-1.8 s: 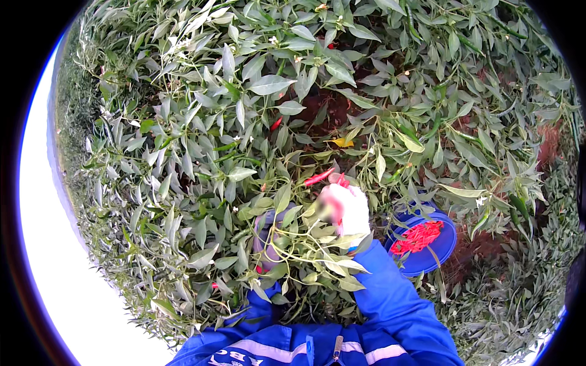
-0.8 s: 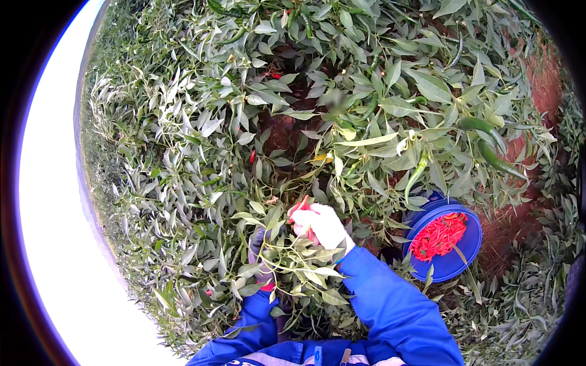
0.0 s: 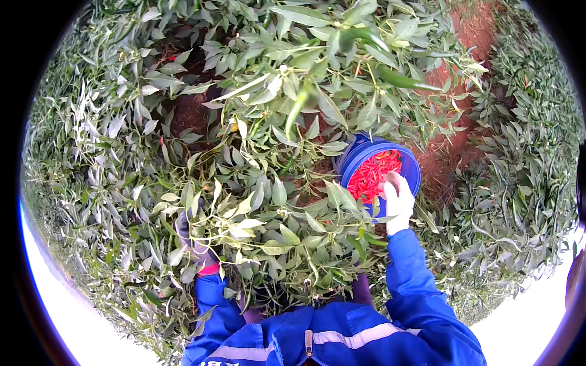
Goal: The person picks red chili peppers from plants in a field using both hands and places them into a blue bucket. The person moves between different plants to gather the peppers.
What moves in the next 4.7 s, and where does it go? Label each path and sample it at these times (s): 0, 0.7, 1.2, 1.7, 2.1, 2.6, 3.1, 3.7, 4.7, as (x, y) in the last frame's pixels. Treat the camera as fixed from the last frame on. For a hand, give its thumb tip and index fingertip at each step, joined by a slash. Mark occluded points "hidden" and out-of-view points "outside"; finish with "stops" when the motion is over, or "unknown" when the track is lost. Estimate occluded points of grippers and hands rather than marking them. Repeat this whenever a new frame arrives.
dried brown leaf clump: hidden hidden hidden (148, 119) (145, 112) (216, 66) (166, 59) (180, 70) (187, 83)
few red chili peppers: hidden (148, 80) (148, 80) (164, 86) (178, 91) (196, 99) hidden hidden hidden
left hand: (192, 218)/(192, 203) (128, 132)/(103, 113) (142, 144)/(137, 136) (143, 145)/(132, 131) (138, 145)/(129, 120) (132, 143)/(131, 127) (129, 142)/(126, 131) stops
right hand: (385, 185)/(389, 175) (142, 142)/(136, 111) (180, 69)/(181, 63) (154, 118)/(154, 109) (143, 115)/(138, 102) (204, 74)/(198, 79) (159, 78)/(162, 78) (172, 84)/(176, 91) (195, 89)/(202, 86)

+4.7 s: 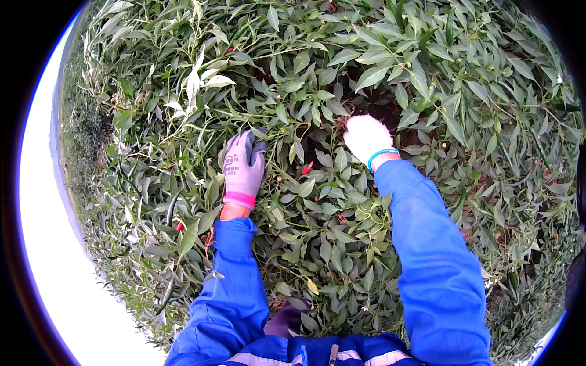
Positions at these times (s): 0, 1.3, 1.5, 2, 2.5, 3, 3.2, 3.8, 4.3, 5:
dried brown leaf clump: (342, 122) (398, 364) outside outside outside outside outside outside (261, 330) (267, 329)
few red chili peppers: hidden outside hidden hidden hidden hidden outside outside (278, 339) (291, 302)
left hand: (259, 147)/(255, 134) (379, 337)/(392, 306) (372, 364)/(380, 350) outside outside outside outside outside/(255, 364) (274, 333)/(260, 327) (280, 337)/(266, 327)
right hand: (350, 136)/(353, 134) (380, 356)/(375, 352) outside outside outside outside outside outside (289, 330)/(288, 320) (292, 294)/(298, 279)

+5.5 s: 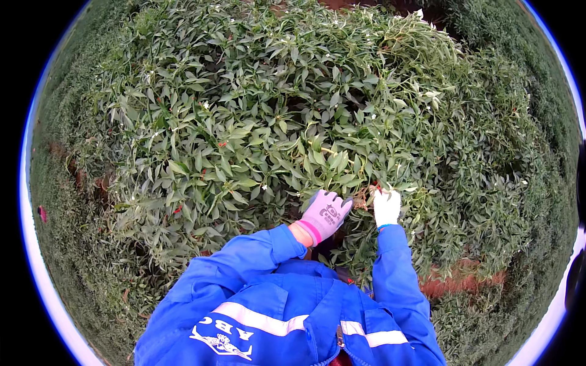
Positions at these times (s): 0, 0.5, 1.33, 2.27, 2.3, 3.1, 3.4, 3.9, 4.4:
blue bucket: (350, 281) (350, 281) (350, 281) (350, 281) (350, 281) (356, 281) (357, 276) (358, 273) (319, 266)
dried brown leaf clump: (361, 199) (350, 208) (367, 200) (367, 200) (367, 200) hidden hidden hidden hidden
few red chili peppers: (378, 188) (380, 204) (373, 289) hidden hidden hidden hidden hidden hidden
left hand: (342, 217)/(348, 202) (333, 223)/(339, 207) (334, 263)/(347, 250) (300, 299)/(307, 293) (298, 298)/(305, 292) (274, 295)/(275, 287) (272, 292)/(272, 282) (276, 305)/(274, 296) (251, 311)/(252, 305)
right hand: (376, 190)/(381, 188) (376, 201)/(371, 201) (381, 285)/(376, 283) (357, 286)/(356, 287) (360, 285)/(359, 285) (337, 276)/(335, 271) (339, 286)/(337, 287) (383, 285)/(377, 286) (346, 267)/(340, 274)

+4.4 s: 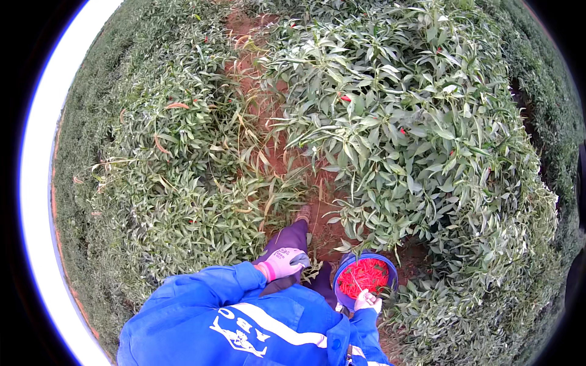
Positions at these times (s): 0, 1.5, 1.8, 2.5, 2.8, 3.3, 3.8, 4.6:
blue bucket: (364, 279) (283, 142) stops
handful of red chili peppers: hidden hidden hidden (452, 158) (450, 164) (448, 174) (456, 194) hidden
long leafy branch with green peppers: hidden (332, 100) (332, 100) (338, 130) (328, 148) (322, 160) (323, 181) (320, 185)
left hand: (301, 266)/(305, 260) (285, 222)/(283, 205) (348, 198)/(353, 191) (409, 165)/(421, 144) (396, 180)/(404, 159) (401, 198)/(405, 176) (390, 216)/(391, 196) (389, 227)/(388, 206)
right hand: (379, 298)/(375, 300) (391, 217)/(386, 209) (470, 216)/(468, 208) (417, 194)/(420, 179) (470, 167)/(471, 158) (446, 180)/(448, 174) (449, 197)/(444, 196) (423, 126)/(425, 125)

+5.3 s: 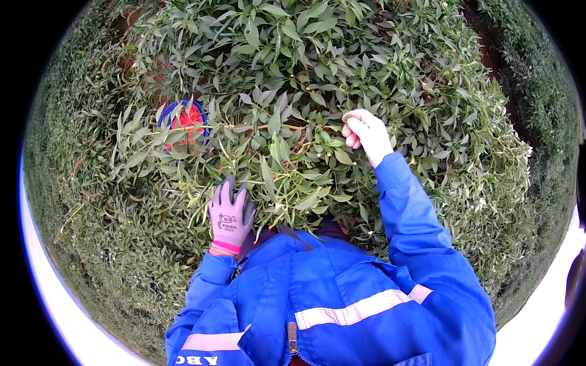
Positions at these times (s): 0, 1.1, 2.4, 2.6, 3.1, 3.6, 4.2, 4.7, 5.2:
handful of red chili peppers: hidden hidden (369, 188) (372, 188) (356, 189) (345, 162) (313, 172) (318, 153) hidden
long leafy branch with green peppers: (224, 160) (233, 127) (213, 149) (212, 148) (241, 130) (267, 91) (230, 92) (217, 85) (191, 91)
left hand: (250, 207)/(243, 188) (200, 134)/(201, 120) (188, 143)/(185, 127) (187, 143)/(182, 128) (206, 126)/(207, 111) (224, 84)/(222, 75) (204, 86)/(206, 77) (196, 84)/(190, 75) (177, 89)/(175, 78)
right hand: (349, 125)/(343, 123) (349, 152)/(344, 155) (365, 185)/(367, 188) (366, 185)/(368, 187) (349, 188)/(352, 191) (343, 141)/(337, 146) (312, 172)/(314, 169) (320, 152)/(317, 153) (307, 147)/(308, 145)

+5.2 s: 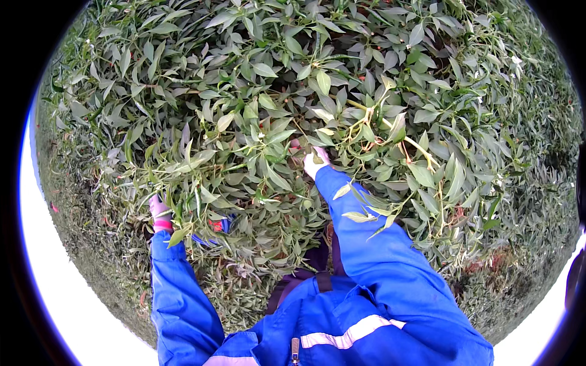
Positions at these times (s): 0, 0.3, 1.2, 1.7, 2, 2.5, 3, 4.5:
handful of red chili peppers: hidden hidden (311, 167) (288, 149) (295, 150) hidden hidden hidden
long leafy branch with green peppers: (197, 174) (204, 176) (210, 189) (209, 190) (216, 190) (225, 186) (236, 174) (162, 212)
left hand: (166, 193)/(159, 187) (172, 195)/(168, 191) (181, 208)/(172, 202) (176, 211)/(170, 207) (184, 210)/(177, 204) (188, 207)/(180, 200) (192, 210)/(186, 203) (197, 319)/(197, 308)
right hand: (300, 153)/(301, 150) (301, 158)/(302, 148) (313, 171)/(311, 158) (277, 129)/(269, 131) (284, 127)/(280, 129) (288, 139)/(287, 141) (290, 142)/(291, 143) (197, 252)/(196, 238)

